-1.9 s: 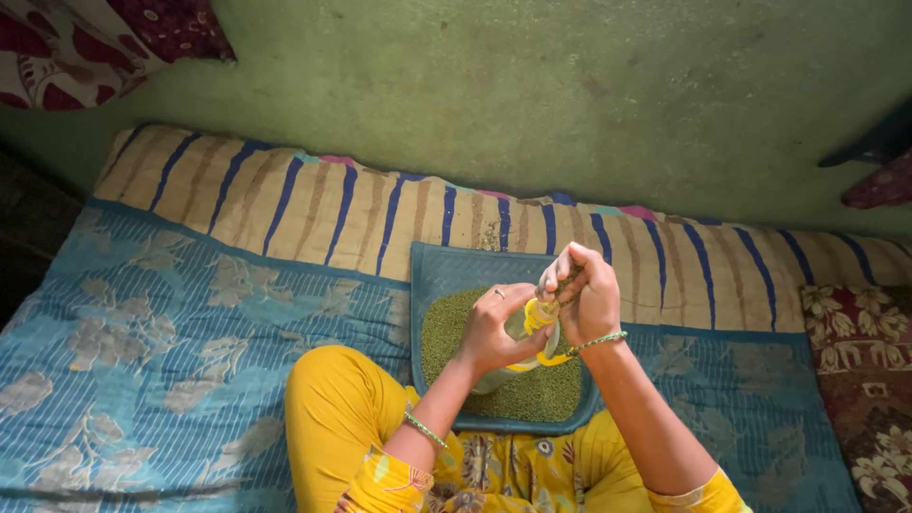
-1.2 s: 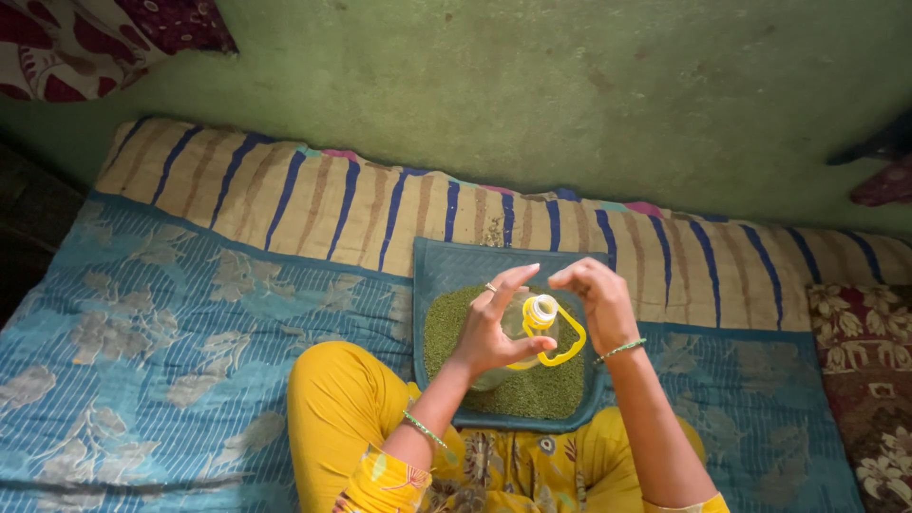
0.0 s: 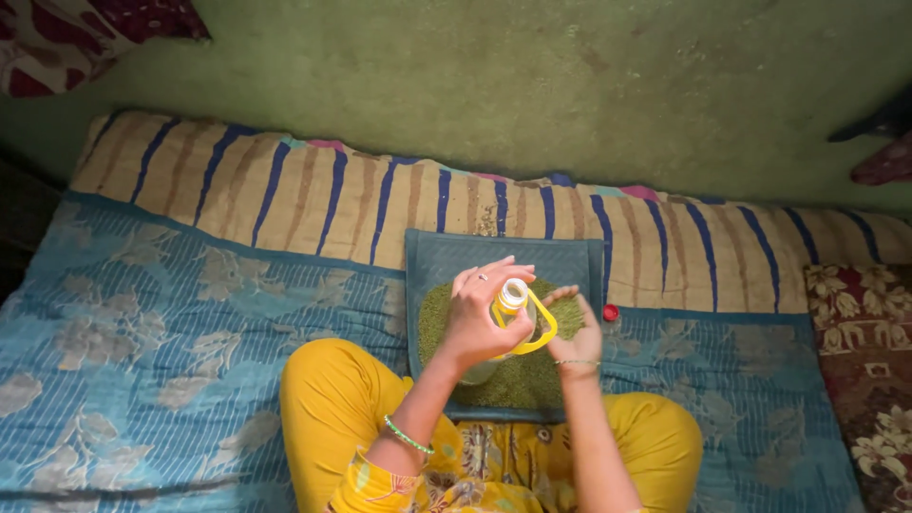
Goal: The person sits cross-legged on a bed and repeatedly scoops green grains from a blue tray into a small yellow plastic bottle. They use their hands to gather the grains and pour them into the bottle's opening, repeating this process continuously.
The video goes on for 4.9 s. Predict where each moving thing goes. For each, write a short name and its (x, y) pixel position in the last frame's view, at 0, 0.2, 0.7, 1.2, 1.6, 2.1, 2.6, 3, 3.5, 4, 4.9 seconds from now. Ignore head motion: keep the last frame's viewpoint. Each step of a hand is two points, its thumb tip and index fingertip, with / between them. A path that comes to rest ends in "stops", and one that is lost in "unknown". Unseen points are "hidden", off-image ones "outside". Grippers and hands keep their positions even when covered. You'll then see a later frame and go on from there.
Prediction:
handful of green grains: (564, 318) (596, 292) (579, 278) (578, 279) (576, 280) (572, 279) (569, 281) (569, 281) (565, 285) (563, 285) hidden
left hand: (523, 312)/(526, 283) (545, 313)/(530, 296) (549, 317)/(542, 296) (548, 320)/(541, 298) (550, 318)/(541, 296) (550, 318)/(536, 303) (550, 319)/(538, 297) (549, 318)/(537, 298) (548, 318)/(539, 295) (546, 316)/(541, 291) (520, 297)/(516, 291)
right hand: (580, 298)/(576, 291) (611, 266)/(608, 262) (594, 242)/(587, 245) (593, 240)/(584, 250) (589, 240)/(581, 254) (585, 239)/(578, 254) (584, 240)/(576, 257) (581, 240)/(572, 259) (582, 240)/(571, 258) (584, 241)/(568, 260) (556, 307)/(545, 303)

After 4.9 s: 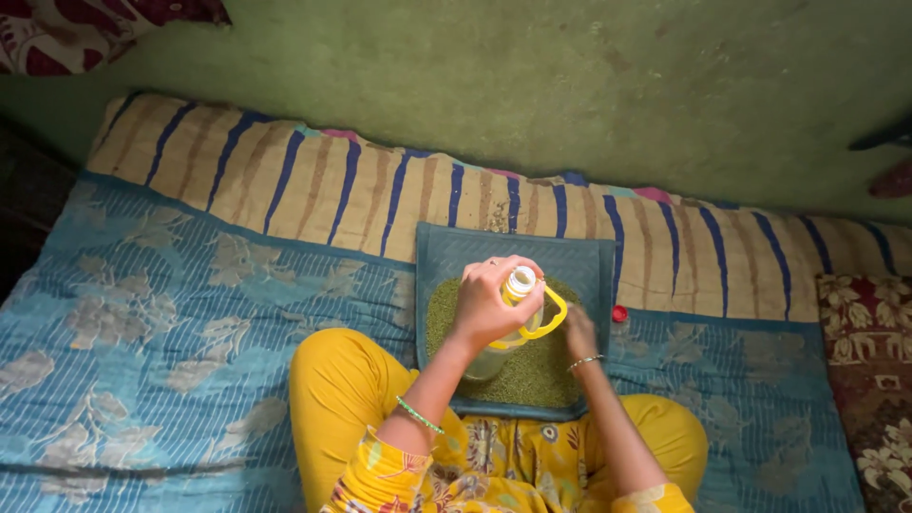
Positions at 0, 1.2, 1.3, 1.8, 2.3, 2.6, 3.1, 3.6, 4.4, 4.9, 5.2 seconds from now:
clear plastic bottle with yellow handle: (507, 313) (520, 322) stops
handful of green grains: hidden (614, 277) (608, 272) (601, 270) (600, 269) (598, 269) (598, 268) (595, 267) (588, 267) (581, 272) hidden
left hand: (540, 286)/(536, 279) (558, 300)/(553, 290) (560, 302)/(557, 290) stops
right hand: (566, 304)/(554, 299) (629, 242)/(626, 240) (622, 237)/(618, 237) (620, 231)/(612, 241) (617, 229)/(609, 244) (615, 228)/(608, 244) (613, 227)/(606, 246) (612, 225)/(603, 245) (608, 226)/(595, 248) (599, 230)/(584, 253) (596, 232)/(577, 254)

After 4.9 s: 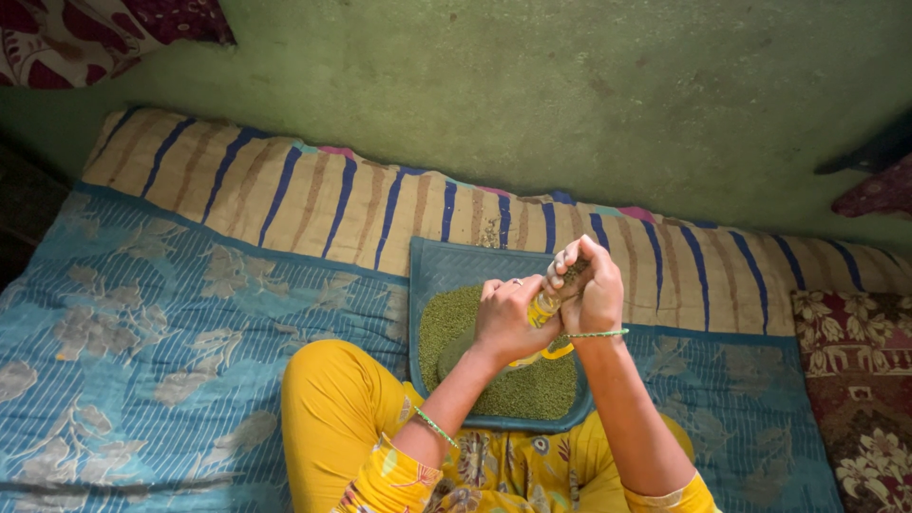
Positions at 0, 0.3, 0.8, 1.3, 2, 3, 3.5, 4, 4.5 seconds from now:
left hand: (560, 314)/(547, 294) (556, 313)/(547, 291) (550, 306)/(543, 294) (536, 300)/(532, 264) (544, 299)/(537, 279) (561, 311)/(549, 302) (560, 311)/(552, 294) stops
right hand: (590, 239)/(577, 260) (588, 240)/(571, 260) (605, 236)/(597, 253) (553, 287)/(547, 279) (540, 316)/(521, 305) (604, 244)/(597, 249) (596, 241)/(585, 252) stops

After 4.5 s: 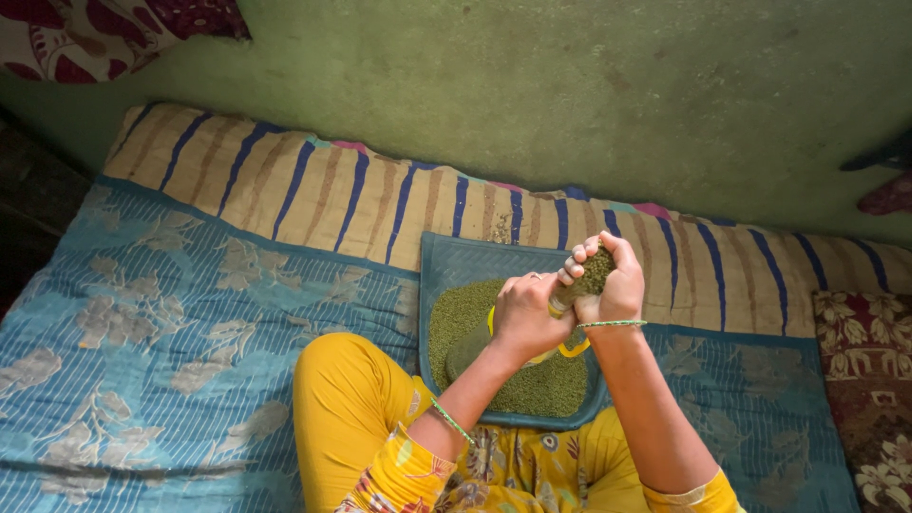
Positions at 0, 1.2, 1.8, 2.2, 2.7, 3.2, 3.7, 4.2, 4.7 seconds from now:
clear plastic bottle with yellow handle: (524, 333) (516, 324) (515, 319) (513, 317) (514, 321) (519, 332) stops
handful of green grains: (593, 274) hidden hidden hidden (598, 310) (602, 281) (596, 279) stops
left hand: (574, 304)/(566, 290) (554, 297)/(545, 298) (552, 289)/(539, 287) (549, 288)/(538, 286) (555, 291)/(543, 290) (565, 309)/(556, 296) (571, 311)/(555, 300) (572, 311)/(561, 295) (564, 308)/(559, 292)
right hand: (607, 236)/(599, 252) (640, 268)/(630, 288) (567, 352)/(560, 352) (545, 340)/(530, 328) (613, 290)/(612, 282) (616, 251)/(616, 248) (609, 242)/(604, 252) (608, 238)/(604, 255) (607, 239)/(597, 254)

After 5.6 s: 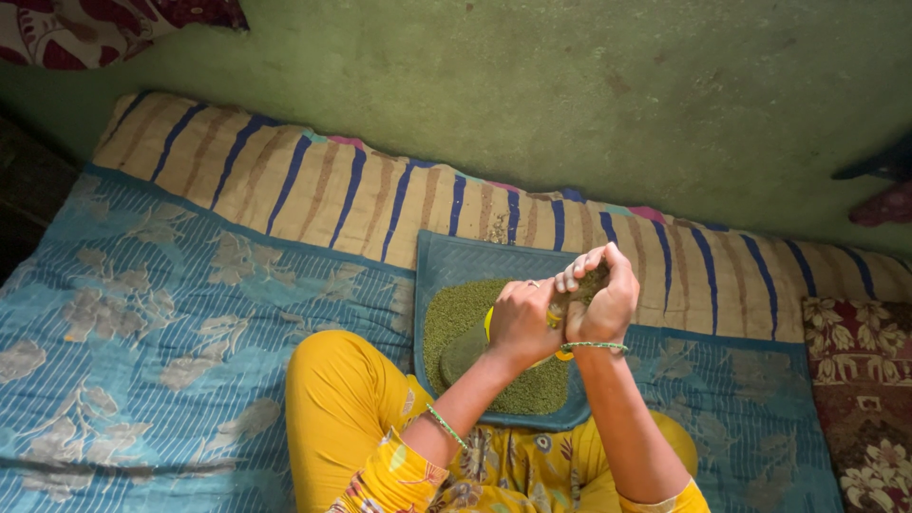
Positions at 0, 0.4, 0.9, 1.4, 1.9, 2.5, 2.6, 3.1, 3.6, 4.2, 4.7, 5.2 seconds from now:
handful of green grains: (587, 285) hidden hidden hidden (557, 337) (613, 287) (600, 282) (589, 280) (584, 281) (584, 283) (583, 285) hidden
right hand: (617, 245)/(597, 265) (619, 244)/(614, 269) (547, 307)/(531, 305) (540, 324)/(529, 308) (567, 320)/(557, 306) (626, 254)/(626, 253) (610, 249)/(607, 248) (601, 244)/(593, 254) (599, 240)/(592, 256) (602, 242)/(594, 260) (604, 241)/(592, 262) (597, 242)/(584, 268)

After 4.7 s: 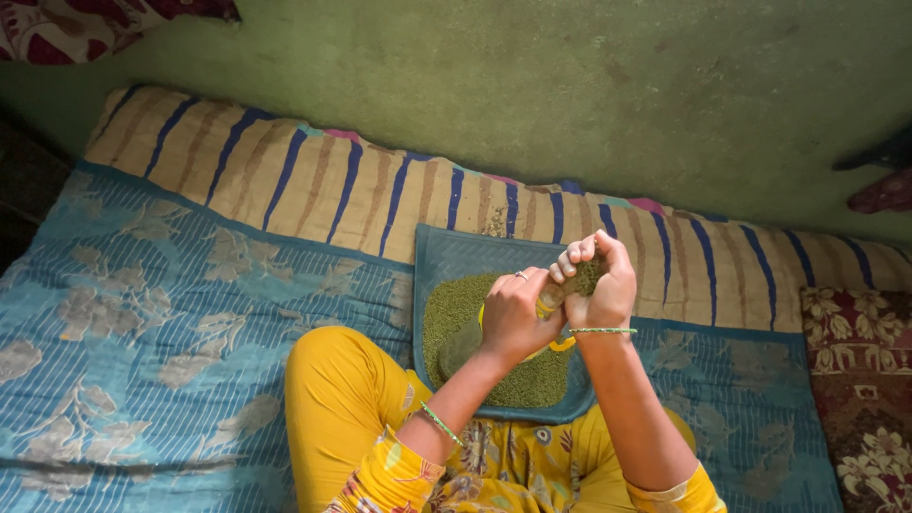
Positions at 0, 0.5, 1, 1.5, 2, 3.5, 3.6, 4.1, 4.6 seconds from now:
clear plastic bottle with yellow handle: (517, 328) (516, 327) (521, 322) (522, 318) (535, 318) (518, 326) stops
right hand: (605, 233)/(593, 254) (599, 234)/(585, 260) (590, 274)/(580, 289) (546, 257)/(534, 252) (550, 310)/(528, 293) (601, 241)/(591, 244) (602, 241)/(591, 246) (600, 242)/(588, 249) (598, 240)/(584, 250)

